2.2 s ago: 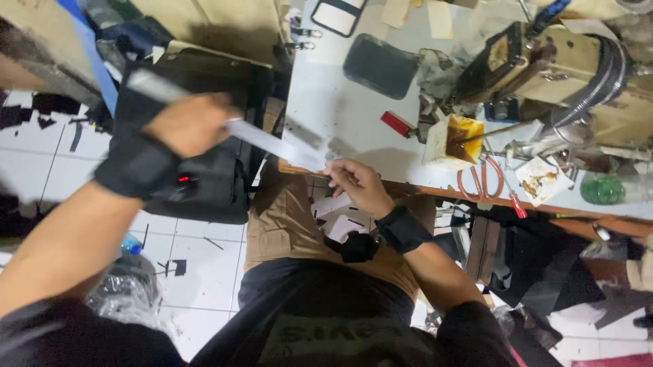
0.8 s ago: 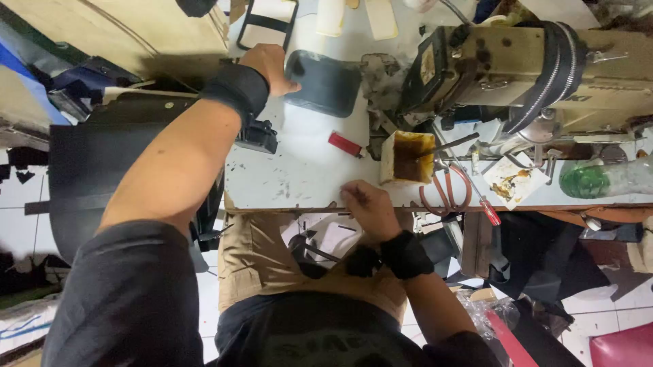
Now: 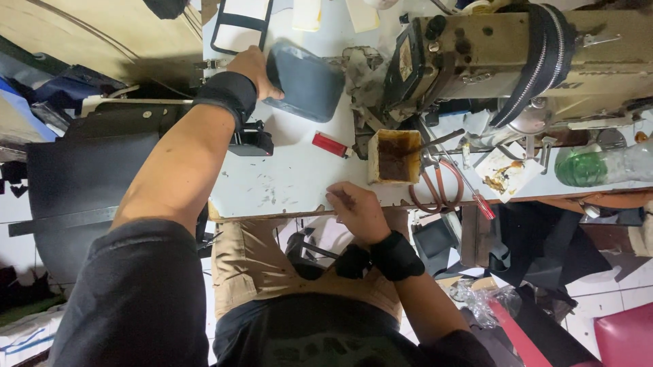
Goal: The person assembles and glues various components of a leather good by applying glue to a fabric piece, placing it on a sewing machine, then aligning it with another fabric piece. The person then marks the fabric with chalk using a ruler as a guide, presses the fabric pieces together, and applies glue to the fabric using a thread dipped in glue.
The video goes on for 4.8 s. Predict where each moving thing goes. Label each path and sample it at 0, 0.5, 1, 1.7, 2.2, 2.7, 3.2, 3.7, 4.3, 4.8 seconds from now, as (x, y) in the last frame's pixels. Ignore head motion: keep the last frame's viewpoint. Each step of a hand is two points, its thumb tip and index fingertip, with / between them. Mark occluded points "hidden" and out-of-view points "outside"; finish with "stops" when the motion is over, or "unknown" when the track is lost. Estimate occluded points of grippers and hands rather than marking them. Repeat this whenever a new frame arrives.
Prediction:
dark rounded leather panel: (305, 82) (282, 85) (271, 166) (279, 170) (279, 170) (279, 170) (279, 170) (300, 179) (294, 195) (293, 194)
white rounded card insert: (306, 13) (306, 13) (306, 13) (311, 12) (293, 52) (264, 117) (335, 189) (365, 202) (362, 201) (355, 193)
left hand: (281, 97)/(253, 71) (253, 71)/(260, 46) (252, 143)/(254, 119) (302, 50)/(303, 3) (302, 22)/(293, 15) (251, 118)/(242, 112) (291, 179)/(289, 152) (287, 188)/(267, 145) (284, 191)/(274, 156) (283, 189)/(270, 158)
right hand: (329, 199)/(328, 193) (328, 198)/(326, 191) (330, 200)/(329, 191) (329, 201)/(330, 192) (330, 205)/(330, 196) (342, 206)/(344, 193) (360, 205)/(374, 182) (387, 215)/(402, 195) (383, 213)/(396, 194) (379, 205)/(394, 189)

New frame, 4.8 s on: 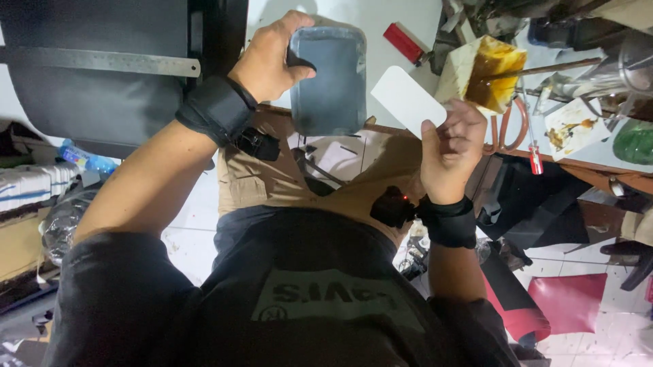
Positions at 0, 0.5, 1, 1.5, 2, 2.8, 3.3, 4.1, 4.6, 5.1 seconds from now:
dark rounded leather panel: (328, 82) (329, 85) (320, 57) stops
white rounded card insert: (408, 101) (395, 95) (347, 91) (334, 81) (330, 73) (329, 73) (328, 76) (328, 77) (328, 79) (325, 81)
left hand: (312, 73)/(309, 22) (312, 80)/(314, 29) (314, 93)/(306, 94) (300, 85)/(296, 90) (299, 79)/(295, 87) (298, 76)/(292, 86) (298, 75)/(289, 88) (299, 81)/(293, 89) (298, 81)/(291, 90) (295, 80)/(287, 91)
right hand: (424, 124)/(453, 108) (417, 114)/(445, 95) (377, 107)/(401, 74) (370, 94)/(371, 91) (363, 77)/(372, 77) (361, 76)/(371, 75) (360, 77)/(369, 79) (360, 72)/(370, 74) (357, 74)/(368, 75) (354, 77)/(364, 77)

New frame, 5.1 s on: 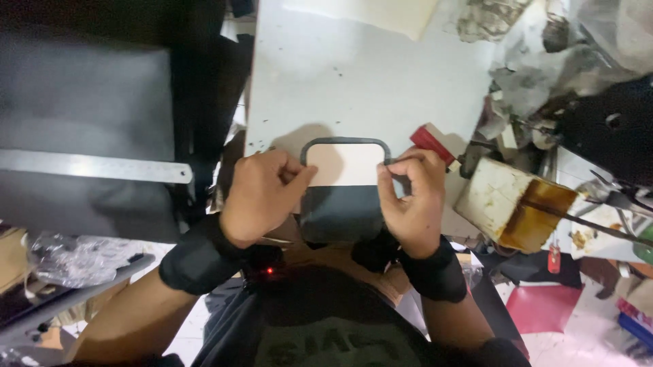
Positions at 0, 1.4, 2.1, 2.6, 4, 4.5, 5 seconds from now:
left hand: (312, 170)/(301, 179) (280, 159)/(267, 157) (301, 194)/(302, 154) (303, 192)/(306, 151) (315, 185)/(315, 147) (342, 192)/(357, 147) (333, 185)/(354, 148)
right hand: (380, 169)/(392, 173) (416, 169)/(430, 151) (369, 182)/(395, 145) (369, 182)/(387, 148) (364, 186)/(368, 149) (371, 177)/(373, 142) (374, 170)/(370, 137)

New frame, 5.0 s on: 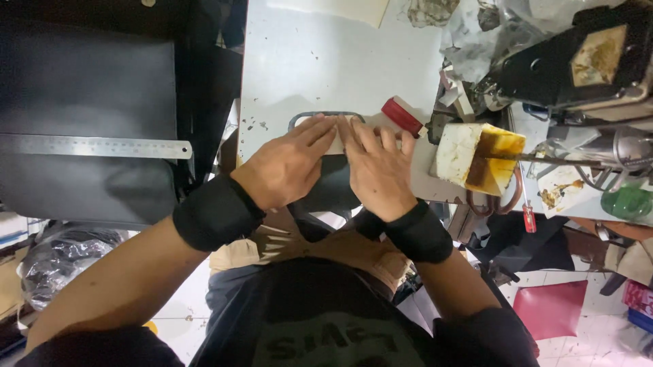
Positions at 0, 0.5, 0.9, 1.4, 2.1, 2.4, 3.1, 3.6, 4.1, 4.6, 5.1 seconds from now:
steel ruler: (82, 146) (82, 146) (82, 146) (82, 146) (82, 146) (82, 146) (82, 146) (82, 146) (82, 146) (82, 146) (63, 123)
dark rounded leather panel: (329, 169) (329, 169) (329, 169) (329, 169) (329, 169) (329, 169) (315, 165) (317, 146) (317, 152) (318, 133) (316, 129)
white rounded card insert: (333, 140) (333, 140) (333, 140) (333, 140) (333, 140) (333, 140) (324, 141) (327, 121) (331, 123) (293, 122) (283, 122)
left hand: (317, 162)/(332, 126) (286, 146)/(305, 135) (290, 148)/(307, 136) (293, 149)/(322, 123) (319, 163)/(349, 130) (323, 162)/(349, 133) (292, 141)/(301, 132) (283, 117)/(298, 109) (297, 126)/(320, 100) (303, 145)/(278, 113) (135, 132)/(122, 105)
right hand: (353, 147)/(345, 116) (348, 158)/(345, 127) (353, 177)/(356, 147) (380, 157)/(373, 125) (377, 152)/(363, 114) (372, 144)/(359, 113) (371, 165)/(349, 139) (365, 170)/(346, 143) (348, 185)/(338, 157) (347, 178)/(345, 153) (341, 182)/(341, 160)

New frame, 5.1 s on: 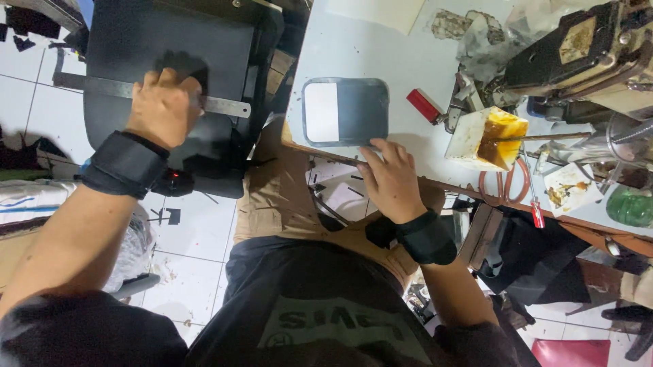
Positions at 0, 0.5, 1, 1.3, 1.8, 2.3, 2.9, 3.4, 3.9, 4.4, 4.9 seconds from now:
steel ruler: (151, 93) (150, 92) (147, 102) (223, 112) (397, 136) (373, 167) (343, 166) (343, 160) stops
left hand: (198, 112)/(193, 89) (198, 108)/(197, 89) (198, 105)/(193, 97) (199, 103)/(212, 101) (346, 197)/(352, 195) (325, 139)/(328, 99) stops
right hand: (362, 167)/(363, 148) (360, 171)/(361, 151) (364, 172)/(364, 151) (363, 173)/(365, 153) (381, 168)/(372, 156) (371, 210)/(365, 185) (348, 214)/(340, 194) (345, 209)/(337, 190) stops

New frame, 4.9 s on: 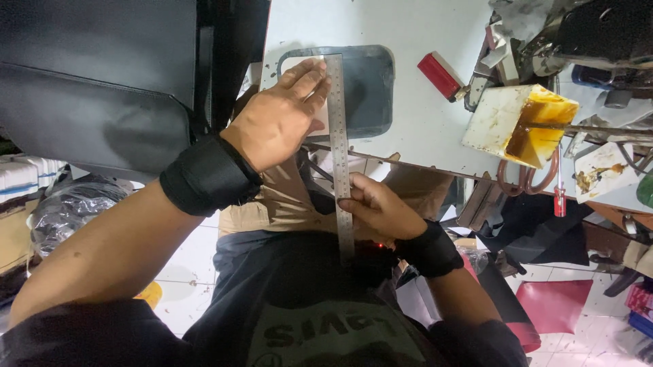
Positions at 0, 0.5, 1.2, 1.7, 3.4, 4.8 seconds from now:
steel ruler: (340, 158) (339, 159) (339, 162) (336, 141) (339, 144) (337, 124)
left hand: (319, 125)/(324, 79) (317, 125)/(321, 82) (318, 114)/(324, 74) (315, 100)/(325, 56) (313, 99)/(327, 60) (317, 98)/(325, 50)
right hand: (342, 204)/(332, 187) (342, 206)/(333, 185) outside outside unknown

